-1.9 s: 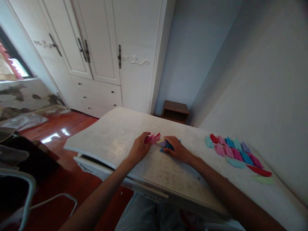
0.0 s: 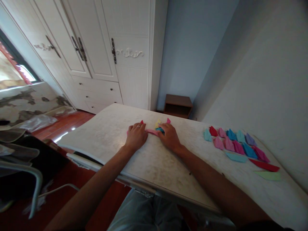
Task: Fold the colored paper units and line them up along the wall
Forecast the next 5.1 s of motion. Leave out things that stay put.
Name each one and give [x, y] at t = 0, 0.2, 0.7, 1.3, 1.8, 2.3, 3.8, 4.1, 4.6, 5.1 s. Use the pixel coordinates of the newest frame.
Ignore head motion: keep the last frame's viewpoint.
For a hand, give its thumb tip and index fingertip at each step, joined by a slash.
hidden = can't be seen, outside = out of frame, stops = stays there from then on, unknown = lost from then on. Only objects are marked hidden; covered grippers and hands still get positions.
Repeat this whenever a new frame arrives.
yellow paper unit: [158, 124] [157, 125] [157, 124] [152, 118] [150, 118] [148, 119] stops
blue paper unit: [160, 130] [160, 130] [161, 128] [160, 129] [158, 130] [172, 124] [184, 129] stops
deep pink paper unit: [168, 121] [169, 121] [166, 122] [163, 123] stops
magenta paper unit: [261, 155] [261, 155] [261, 155] [261, 155] [261, 155] [261, 155] hidden hidden [216, 145] [202, 143]
pink paper unit: [218, 143] [218, 143] [218, 143] [218, 143] [218, 143] [218, 143] [218, 143] [202, 138] [190, 136] [168, 122]
pink paper unit: [229, 145] [229, 145] [229, 145] [229, 145] [229, 145] [229, 145] hidden [210, 141] [197, 142] hidden
left hand: [147, 132]/[146, 125] [153, 138]/[155, 132] [153, 130]/[155, 124] [153, 126]/[153, 125] [152, 127]/[153, 122] [157, 127]/[160, 121] [166, 133]/[167, 131] [169, 136]/[169, 133] [168, 136]/[170, 134] [162, 124]/[159, 117]
right hand: [158, 131]/[157, 126] [160, 130]/[159, 123] [158, 129]/[158, 123] [162, 125]/[164, 122] [161, 128]/[161, 126] [169, 124]/[172, 122] unknown

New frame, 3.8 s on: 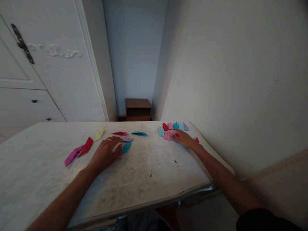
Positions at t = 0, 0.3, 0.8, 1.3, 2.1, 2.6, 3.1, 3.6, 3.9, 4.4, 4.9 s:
magenta paper unit: hidden hidden hidden hidden [109, 149] [109, 142] [108, 134] [107, 137] [108, 135] [109, 136] [84, 133]
magenta paper unit: hidden hidden [167, 141] [157, 143] stops
pink paper unit: [167, 136] [158, 138] [146, 140] [118, 134] hidden hidden hidden hidden hidden hidden [93, 150]
pink paper unit: hidden [164, 138] [153, 144] hidden hidden hidden [136, 151] stops
left hand: [122, 145]/[124, 142] [125, 147]/[126, 144] [125, 148]/[127, 145] [113, 137]/[111, 130] [98, 142]/[100, 134] [107, 137]/[104, 129] [108, 139]/[102, 129] [105, 140]/[106, 133] [102, 136]/[102, 132] [107, 138]/[104, 134] [76, 135]/[78, 134]

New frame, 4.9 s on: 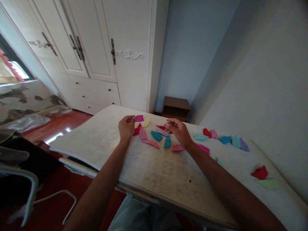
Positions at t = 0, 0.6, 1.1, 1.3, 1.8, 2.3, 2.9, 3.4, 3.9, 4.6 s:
pink paper unit: [152, 143] [152, 143] [150, 148] [150, 150] [149, 154] [108, 146] stops
blue paper unit: [183, 133] [183, 133] [183, 133] [183, 133] [183, 133] [183, 133] [183, 133] [179, 131] [174, 131] [174, 131]
magenta paper unit: [139, 118] [132, 125] [128, 122] stops
magenta paper unit: [204, 149] [204, 149] [204, 149] [203, 147] [182, 135] [162, 120] stops
blue paper unit: [156, 136] [156, 136] [156, 136] [156, 138] [154, 141] [152, 145] stops
red paper unit: [207, 133] [207, 133] [207, 133] [207, 133] [207, 133] [207, 133] [207, 132] [192, 150] [189, 150] [189, 150]
pink paper unit: [214, 134] [214, 134] [214, 134] [214, 134] [214, 134] [214, 134] [207, 141] [200, 148] [161, 159] [161, 159]
light blue paper unit: [200, 137] [200, 137] [200, 137] [200, 137] [200, 137] [200, 137] [200, 137] [186, 142] [130, 135] [130, 135]
light blue paper unit: [236, 141] [236, 141] [236, 141] [236, 141] [236, 141] [236, 141] [236, 141] [236, 141] [228, 139] [199, 141]
left hand: [135, 118]/[135, 117] [128, 121]/[124, 117] [161, 137]/[161, 129] [166, 145]/[166, 139] [159, 136]/[161, 136] [152, 130]/[154, 129] [153, 131]/[155, 130] [155, 133]/[155, 131] [157, 134]/[156, 132] [161, 139]/[160, 137]
right hand: [166, 124]/[166, 121] [187, 132]/[188, 127] [222, 156]/[220, 146] [211, 156]/[208, 146] [182, 140]/[181, 132] [163, 123]/[162, 121] [207, 129]/[207, 126] [197, 150]/[193, 138] [222, 141]/[222, 137] [235, 159]/[241, 157]

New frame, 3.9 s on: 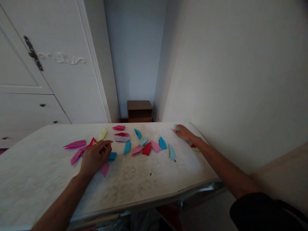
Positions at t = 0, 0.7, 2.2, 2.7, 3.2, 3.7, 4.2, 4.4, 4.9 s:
red paper unit: [147, 149] [147, 149] [98, 170] [102, 167] [96, 187] stops
light blue paper unit: [176, 128] [158, 136] [158, 136] [158, 136] [136, 140] [101, 146] [40, 157] [31, 175] hidden
lavender paper unit: [184, 128] [184, 128] [184, 128] [184, 128] [152, 134] [115, 141] [155, 129] [151, 135] [149, 136]
light blue paper unit: [172, 152] [172, 152] hidden [156, 154] [157, 155] [157, 156] [158, 157] [158, 157] [146, 161]
red paper unit: hidden hidden [124, 148] [151, 147] [153, 146] [153, 146] [153, 146] [153, 146] [138, 149]
light green paper unit: [196, 150] [196, 150] [196, 150] [196, 150] [196, 150] [196, 150] [196, 150] [196, 150] [141, 155]
left hand: [110, 146]/[112, 143] [116, 149]/[117, 146] [88, 179]/[88, 156] [101, 182]/[103, 165] [100, 189]/[101, 168] [113, 156]/[116, 150] [29, 165]/[35, 159] [34, 172]/[35, 170] [54, 167]/[41, 162]
right hand: [173, 130]/[173, 128] [182, 141]/[186, 138] [103, 170]/[106, 155] [129, 165]/[131, 150] [117, 144]/[115, 139] [118, 146]/[112, 138] [153, 133]/[153, 127] [153, 136]/[153, 131] [142, 156]/[144, 148]

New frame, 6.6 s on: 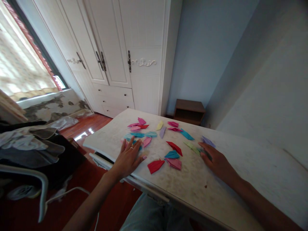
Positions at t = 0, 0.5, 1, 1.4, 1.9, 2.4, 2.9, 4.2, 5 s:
pink paper unit: [147, 142] [156, 139] stops
blue paper unit: hidden [138, 145] [141, 152] stops
pink paper unit: [174, 164] [174, 164] [174, 164] [174, 164] [174, 164] [174, 164] [174, 164] [174, 164] [178, 171]
light blue paper unit: [151, 135] [151, 135] [151, 135] [151, 135] [151, 135] [151, 135] [158, 129] [155, 124] [155, 124]
lavender paper unit: [208, 142] [199, 137] [192, 134] [186, 131] stops
left hand: [144, 156]/[142, 142] [142, 148]/[142, 136] [163, 161]/[162, 142] [165, 158]/[165, 142] [141, 139]/[142, 135] [151, 138]/[149, 130] [155, 133]/[155, 130] [166, 154]/[165, 149] [171, 180]/[175, 167]
right hand: [202, 153]/[197, 145] [200, 146]/[201, 139] [183, 137]/[182, 131] [184, 140]/[181, 135] [186, 139]/[183, 135] [186, 139]/[182, 136] [185, 139]/[181, 137] [186, 139]/[183, 136] [177, 178]/[174, 169]

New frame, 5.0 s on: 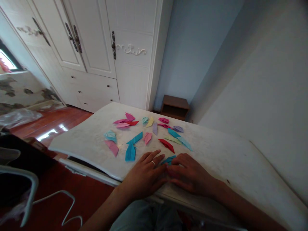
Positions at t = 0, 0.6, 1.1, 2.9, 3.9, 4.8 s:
blue paper unit: [174, 133] [174, 133] [174, 133] [174, 133] [174, 133] [193, 136]
red paper unit: hidden hidden hidden [149, 162] [155, 163] [158, 163]
pink paper unit: [172, 169] [175, 175] [175, 178] [187, 177] stops
lavender paper unit: [179, 129] [179, 129] [179, 129] hidden [187, 132] [194, 131]
left hand: [165, 181]/[169, 167] [167, 180]/[170, 162] [168, 181]/[169, 164] [152, 163]/[144, 175] [152, 162]/[145, 172] [151, 160]/[146, 171]
right hand: [172, 178]/[168, 169] [187, 190]/[176, 178] [190, 195]/[178, 185] [161, 124]/[160, 122] [191, 130]/[187, 128] [190, 149]/[185, 145]

